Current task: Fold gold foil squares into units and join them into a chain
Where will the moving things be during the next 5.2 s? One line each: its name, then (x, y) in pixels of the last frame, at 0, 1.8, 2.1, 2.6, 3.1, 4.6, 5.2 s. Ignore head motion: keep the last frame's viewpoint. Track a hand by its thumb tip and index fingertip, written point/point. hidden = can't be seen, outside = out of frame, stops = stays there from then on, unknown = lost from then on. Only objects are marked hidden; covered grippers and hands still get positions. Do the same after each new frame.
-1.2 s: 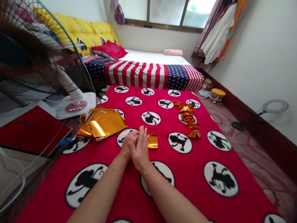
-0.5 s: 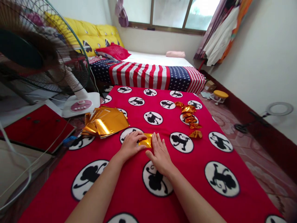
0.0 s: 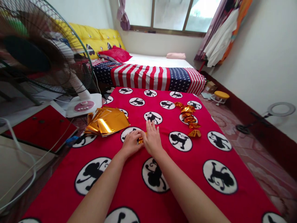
gold foil square with white back: (145, 140) (145, 140) (145, 140) (145, 140) (145, 140) (145, 140) (147, 133)
left hand: (144, 143)/(146, 138) outside/(206, 202) (145, 136)/(145, 139) (142, 142)/(142, 140) unknown
right hand: (143, 131)/(147, 122) (143, 128)/(148, 121) (144, 128)/(148, 121) (144, 128)/(149, 120) (128, 136)/(138, 125) (155, 147)/(156, 133) (159, 140)/(153, 136)

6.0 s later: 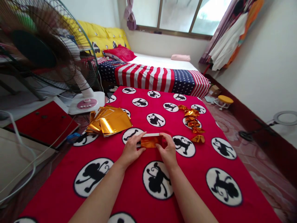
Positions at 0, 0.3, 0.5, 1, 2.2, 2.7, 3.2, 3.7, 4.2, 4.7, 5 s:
left hand: (144, 147)/(145, 132) (143, 144)/(141, 128) (144, 144)/(145, 136) (145, 146)/(146, 145) (140, 141)/(145, 142) (143, 146)/(144, 146) (143, 141)/(141, 142) (141, 141)/(140, 142) stops
right hand: (159, 143)/(159, 135) (161, 141)/(162, 135) (157, 144)/(154, 140) (162, 145)/(162, 146) (162, 145)/(156, 145) (158, 143)/(155, 148) (157, 141)/(158, 146) (158, 142)/(158, 145) (159, 141)/(159, 144) (159, 141)/(159, 144) (159, 141)/(159, 141)

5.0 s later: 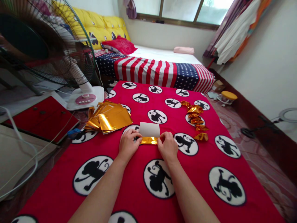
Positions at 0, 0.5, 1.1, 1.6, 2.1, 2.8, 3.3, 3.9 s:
left hand: (140, 137)/(142, 138) (146, 140)/(141, 138) (140, 141)/(141, 138) (142, 141)/(141, 138) (140, 138)/(141, 137) (137, 138)/(138, 138) (165, 161)/(163, 139) (148, 150)/(145, 136)
right hand: (161, 139)/(161, 138) (153, 139)/(158, 139) (162, 142)/(158, 139) (159, 142)/(158, 139) (132, 151)/(140, 134) (150, 153)/(158, 137) stops

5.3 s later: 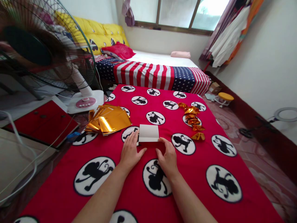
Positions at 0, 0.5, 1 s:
right hand: (159, 148)/(160, 139) (159, 141)/(160, 136) (160, 140)/(160, 140)

